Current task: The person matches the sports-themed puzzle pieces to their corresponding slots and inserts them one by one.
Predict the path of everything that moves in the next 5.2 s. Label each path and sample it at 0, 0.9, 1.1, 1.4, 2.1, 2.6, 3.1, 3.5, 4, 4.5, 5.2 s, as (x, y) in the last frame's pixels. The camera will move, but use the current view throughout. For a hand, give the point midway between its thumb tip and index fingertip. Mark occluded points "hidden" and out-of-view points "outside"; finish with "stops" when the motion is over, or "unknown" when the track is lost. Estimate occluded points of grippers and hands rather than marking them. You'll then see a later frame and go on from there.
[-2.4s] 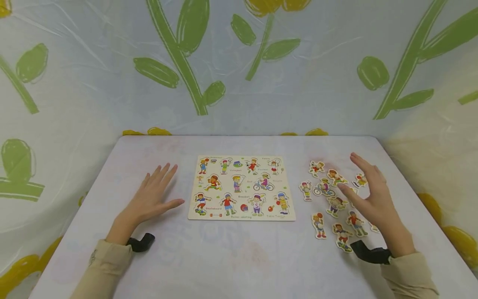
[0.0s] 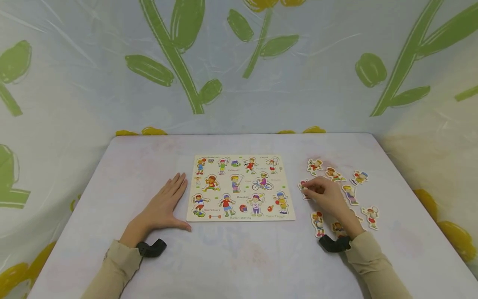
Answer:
badminton player puzzle piece, green shirt: (305, 189) (303, 186) (303, 182) (301, 176) (281, 163) (267, 159) (250, 159) (237, 160) (225, 163) (221, 165) (221, 167)
right hand: (311, 189) (311, 185) (310, 181) (307, 175) (287, 163) (273, 156) (256, 155) (244, 157) (231, 161) (229, 163) (227, 166)

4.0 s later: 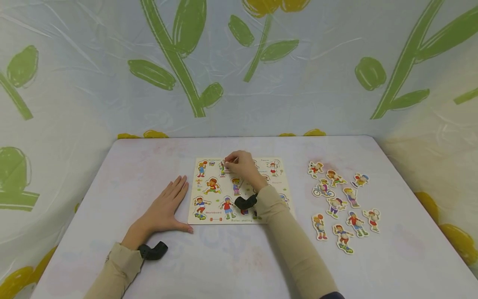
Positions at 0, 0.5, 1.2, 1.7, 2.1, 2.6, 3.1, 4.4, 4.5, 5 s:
right hand: (232, 163) (230, 166) (228, 168) (229, 168) (229, 169) (244, 161) (273, 152) (326, 158) (327, 160) (325, 167)

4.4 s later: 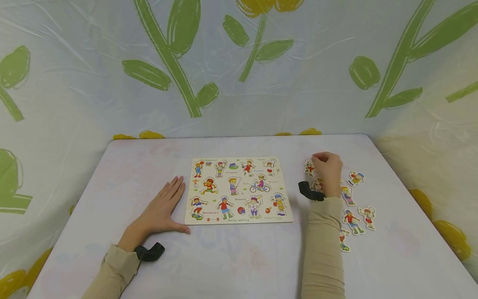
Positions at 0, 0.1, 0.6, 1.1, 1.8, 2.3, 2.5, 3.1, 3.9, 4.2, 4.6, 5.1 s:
soccer player puzzle piece, red shirt: (310, 167) (310, 167) (310, 167) (311, 167) (307, 166) (298, 164) (294, 163) (279, 159) (263, 160) (257, 160) (249, 164) (247, 167)
right hand: (322, 156) (323, 158) (321, 166) (321, 167) (319, 165) (310, 160) (306, 159) (290, 156) (272, 156) (266, 157) (258, 160) (255, 162)

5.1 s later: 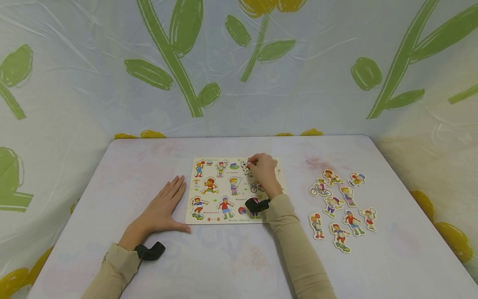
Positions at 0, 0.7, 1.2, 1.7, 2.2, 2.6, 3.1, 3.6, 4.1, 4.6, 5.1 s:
right hand: (256, 162) (256, 164) (256, 165) (256, 165) (266, 162) (281, 162) (303, 164) (318, 171) (326, 183) (326, 189) (325, 189)

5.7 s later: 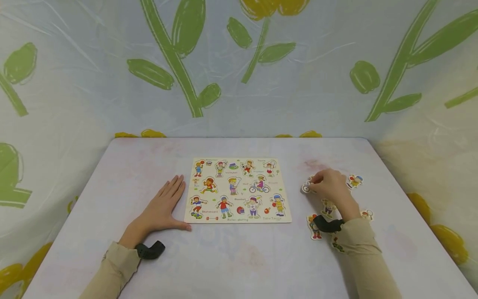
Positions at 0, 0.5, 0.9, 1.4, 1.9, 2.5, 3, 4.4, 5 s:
cyclist puzzle piece: (311, 185) (300, 177) (284, 173) (267, 174) (259, 183) stops
right hand: (318, 186) (306, 178) (291, 174) (273, 175) (266, 183) (265, 187) (265, 188) (292, 168) (322, 163)

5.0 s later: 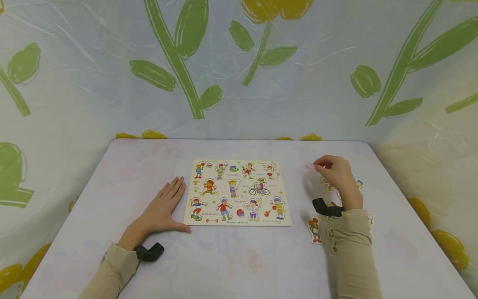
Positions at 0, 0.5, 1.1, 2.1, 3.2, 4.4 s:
runner puzzle piece, yellow shirt: (331, 182) (331, 182) (330, 181) (326, 176) (299, 163) (251, 158)
right hand: (323, 166) (339, 169) (338, 181) (334, 177) (306, 164) (258, 161)

